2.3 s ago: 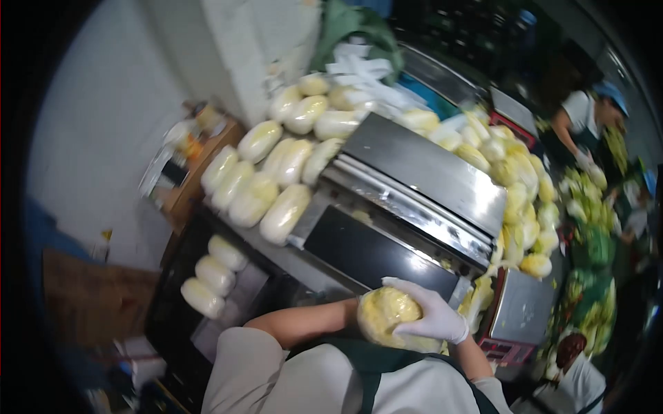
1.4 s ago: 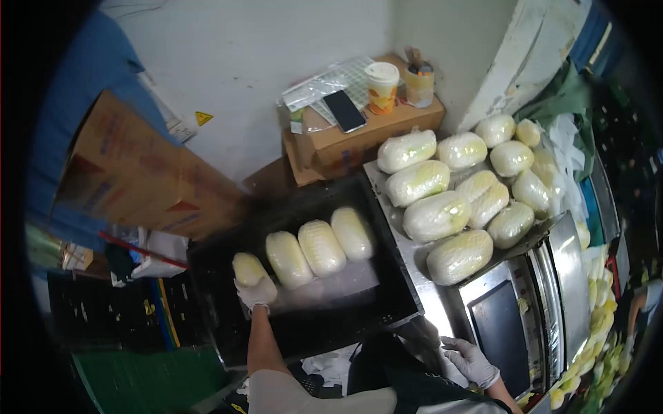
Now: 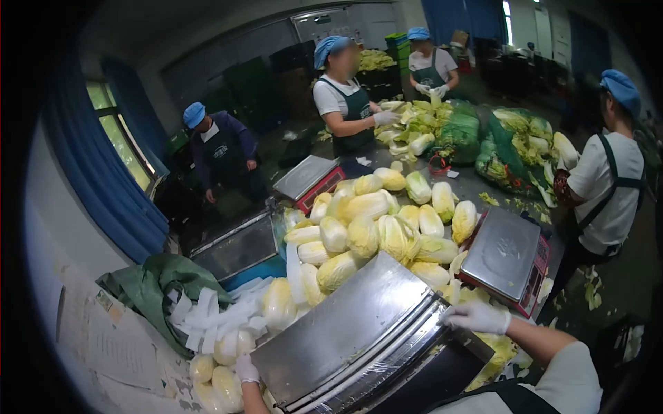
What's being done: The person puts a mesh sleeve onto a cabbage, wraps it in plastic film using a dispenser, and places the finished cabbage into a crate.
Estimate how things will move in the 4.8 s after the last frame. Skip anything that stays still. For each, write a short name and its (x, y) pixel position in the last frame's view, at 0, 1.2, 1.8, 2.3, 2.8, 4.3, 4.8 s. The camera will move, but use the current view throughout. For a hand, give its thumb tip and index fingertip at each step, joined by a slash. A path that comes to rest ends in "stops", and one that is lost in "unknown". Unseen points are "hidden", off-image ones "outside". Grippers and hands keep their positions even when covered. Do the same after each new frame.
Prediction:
pale yellow napa cabbage: (363, 236) (496, 231) (522, 241) (520, 245) (520, 245) (448, 355) (343, 348)
white foam mesh sleeve: hidden hidden (358, 384) (443, 384) (528, 362) (445, 362) (340, 351)
left hand: (253, 358)/(248, 353) outside outside outside (502, 356)/(500, 350) (426, 342)/(447, 324) (306, 357)/(318, 347)
right hand: (449, 323)/(443, 320) (499, 232)/(493, 210) (499, 252)/(494, 234) (467, 340)/(455, 323) (499, 343)/(492, 338) (451, 296)/(448, 303) (363, 336)/(357, 309)

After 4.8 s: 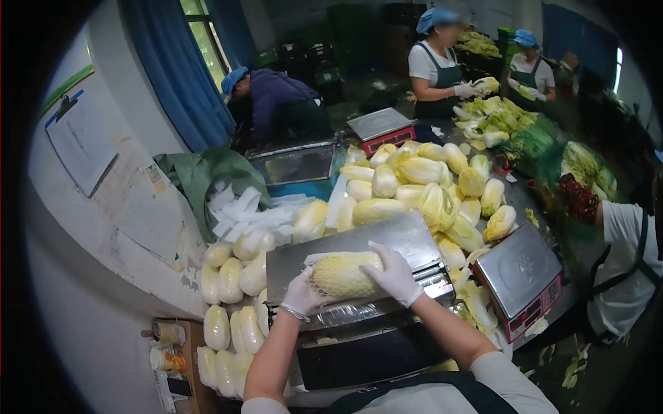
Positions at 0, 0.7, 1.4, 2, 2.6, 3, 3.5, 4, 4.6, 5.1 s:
pale yellow napa cabbage: (346, 274) (346, 241) (344, 245) (381, 366) (394, 386) (393, 395) (416, 398) (397, 388) outside outside
white foam mesh sleeve: (342, 276) (343, 243) (344, 245) (381, 366) (394, 386) (393, 395) (416, 398) (397, 388) outside outside
clear plastic film sheet: hidden (366, 300) (346, 251) (381, 365) (394, 386) (393, 395) (417, 398) (398, 388) outside outside
left hand: (312, 268)/(326, 264) (305, 318)/(318, 314) (334, 269)/(317, 235) (340, 391)/(342, 383) (365, 403)/(362, 405) (381, 383)/(384, 382) (421, 389)/(436, 377) (386, 393)/(382, 372) outside outside
right hand: (366, 267)/(373, 244) (427, 286)/(414, 283) (379, 247)/(370, 218) (441, 367)/(432, 365) (431, 379)/(432, 385) (391, 380)/(389, 384) (428, 374)/(414, 374) (394, 378)/(381, 358) outside outside

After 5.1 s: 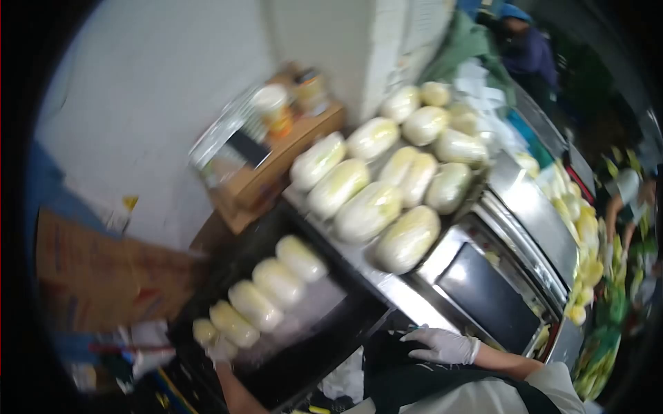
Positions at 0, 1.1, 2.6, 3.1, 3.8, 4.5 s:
large yellow napa cabbage: (581, 261) (581, 261) (581, 261) (583, 287) (583, 318) (573, 342)
left hand: (222, 333)/(207, 337) (492, 310)/(495, 306) unknown
right hand: (413, 354)/(407, 338) (551, 357)/(545, 350) unknown

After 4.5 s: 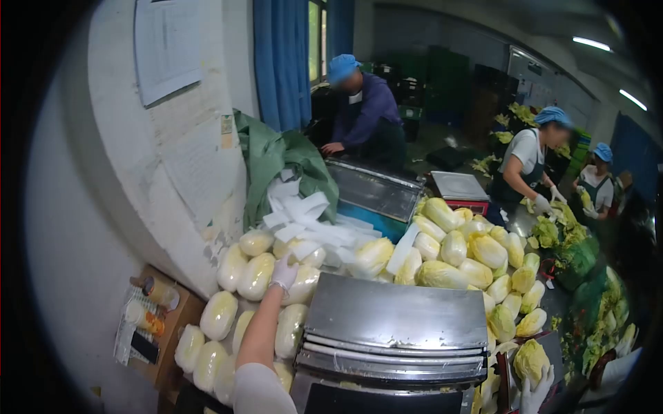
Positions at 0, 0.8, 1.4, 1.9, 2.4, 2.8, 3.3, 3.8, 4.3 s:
large yellow napa cabbage: (531, 363) (532, 368) (532, 368) (532, 368) (532, 368) (532, 368) (531, 369) (532, 374) (447, 412)
white foam mesh sleeve: (301, 249) (331, 333) outside outside (522, 396) (533, 408) (532, 376) (529, 375) (450, 412)
left hand: (296, 265)/(289, 254) (261, 339)/(251, 335) outside outside (529, 400)/(529, 397) (541, 384)/(541, 383) (535, 348)/(533, 331) (516, 356)/(524, 358) (427, 405)/(449, 401)
right hand: (535, 377)/(546, 367) (455, 383)/(428, 378) outside/(472, 412) outside outside/(520, 409) (546, 409)/(545, 402) (546, 383)/(539, 381) (568, 383)/(560, 378) (510, 382)/(497, 391)

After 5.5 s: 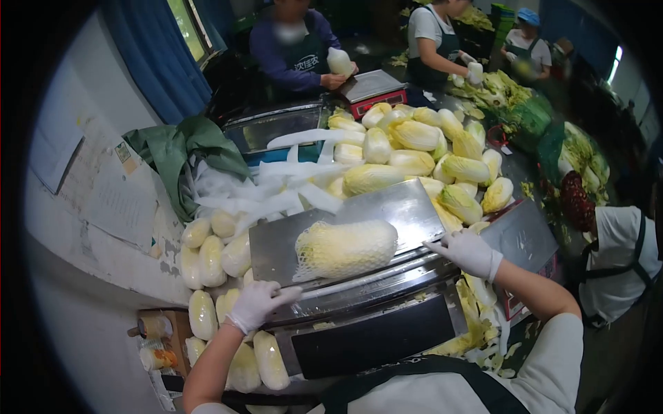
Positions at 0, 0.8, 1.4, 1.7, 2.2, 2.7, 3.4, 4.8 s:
large yellow napa cabbage: (348, 248) (349, 237) (386, 346) (393, 358) (400, 376) (431, 389) (375, 378) hidden
white foam mesh sleeve: (345, 249) (349, 237) (386, 346) (393, 358) (400, 376) (431, 389) (375, 378) hidden
clear plastic film sheet: (365, 282) (350, 244) (386, 344) (394, 356) (400, 376) (432, 389) (375, 378) hidden
left hand: (277, 300)/(299, 291) (335, 266)/(306, 217) (331, 366)/(338, 364) (321, 368)/(329, 381) (389, 383)/(388, 387) (433, 365)/(450, 356) (350, 393)/(373, 375) (236, 354)/(238, 352)
right hand: (451, 253)/(431, 241) (379, 261)/(382, 203) (444, 349)/(439, 346) (466, 327)/(460, 336) (418, 365)/(421, 368) (461, 337)/(437, 349) (365, 358)/(344, 339) (374, 392)/(369, 380)

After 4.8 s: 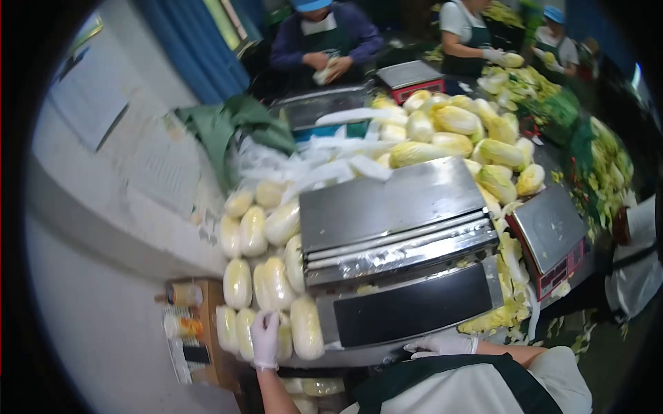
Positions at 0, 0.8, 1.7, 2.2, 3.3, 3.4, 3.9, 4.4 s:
greenish napa cabbage: (496, 183) (503, 181) (562, 230) (569, 245) (559, 246) (559, 243) (558, 230) (558, 235)
white foam mesh sleeve: hidden (337, 140) (440, 293) (514, 300) (544, 264) (544, 259) (552, 230) (562, 232)
left hand: (275, 315)/(277, 315) (358, 149)/(360, 140) (453, 281)/(443, 267) (520, 276)/(513, 253) (544, 215)/(548, 223) (538, 215)/(548, 226) (535, 217)/(534, 217) (532, 207)/(522, 196)
right hand: (414, 359)/(408, 348) (505, 189)/(510, 170) (546, 233)/(549, 213) (535, 268)/(529, 265) (574, 245)/(565, 251) (575, 249)/(566, 259) (578, 231)/(574, 225) (599, 244)/(594, 240)

